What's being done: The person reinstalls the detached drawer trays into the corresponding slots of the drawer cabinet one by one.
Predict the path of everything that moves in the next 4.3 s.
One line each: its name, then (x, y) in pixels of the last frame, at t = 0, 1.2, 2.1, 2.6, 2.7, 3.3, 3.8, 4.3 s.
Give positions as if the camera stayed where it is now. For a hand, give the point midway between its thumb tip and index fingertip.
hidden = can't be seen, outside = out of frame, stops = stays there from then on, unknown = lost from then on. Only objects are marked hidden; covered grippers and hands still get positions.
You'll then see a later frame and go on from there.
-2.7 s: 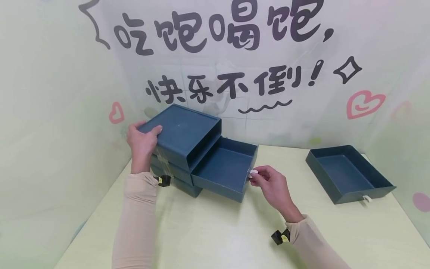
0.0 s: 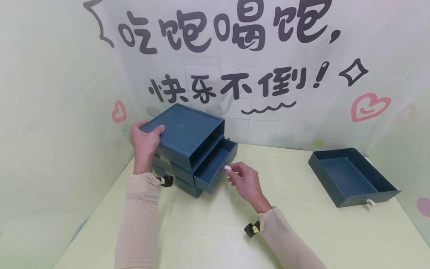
dark blue drawer tray with white pull tab: (216, 167) (214, 166) (211, 165) (210, 164) stops
right hand: (220, 171) (214, 168) (209, 166) (208, 165) (207, 165) (208, 163) stops

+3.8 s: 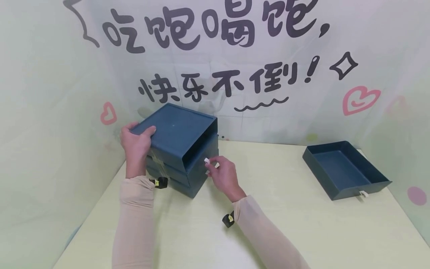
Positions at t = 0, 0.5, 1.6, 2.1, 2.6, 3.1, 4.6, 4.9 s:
right hand: (201, 163) (202, 161) (272, 148) (318, 154) (363, 169) (377, 184) (358, 193) (358, 194)

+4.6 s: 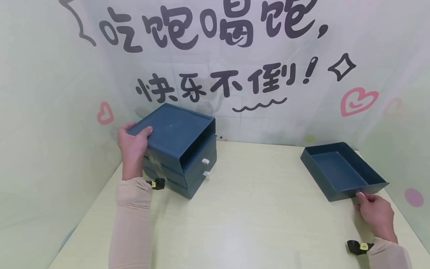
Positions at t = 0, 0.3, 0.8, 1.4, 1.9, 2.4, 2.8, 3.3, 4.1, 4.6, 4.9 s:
dark blue drawer tray with white pull tab: (342, 172) (342, 172) (342, 171) (343, 170) (331, 168) (321, 161) (312, 158) (296, 156) (267, 156) (251, 159) (243, 161)
right hand: (355, 194) (355, 195) (356, 190) (359, 188) (350, 183) (342, 177) (337, 174) (320, 168) (296, 168) (283, 170) (275, 171)

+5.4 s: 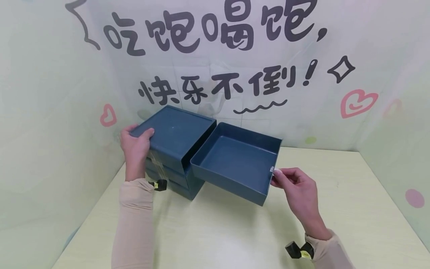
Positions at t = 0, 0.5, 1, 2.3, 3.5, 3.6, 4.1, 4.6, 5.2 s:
dark blue drawer tray with white pull tab: (237, 162) (232, 163) (231, 161) (219, 159) (217, 156) (217, 155) (214, 154) (211, 152) (206, 150)
right hand: (269, 172) (264, 173) (262, 172) (242, 170) (235, 164) (234, 164) (229, 162) (220, 158) (210, 155)

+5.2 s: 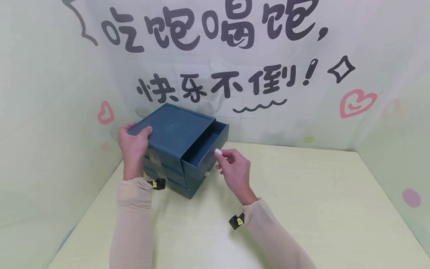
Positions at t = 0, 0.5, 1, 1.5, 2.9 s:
right hand: (210, 154) (204, 151) (199, 150) (197, 149) (209, 142)

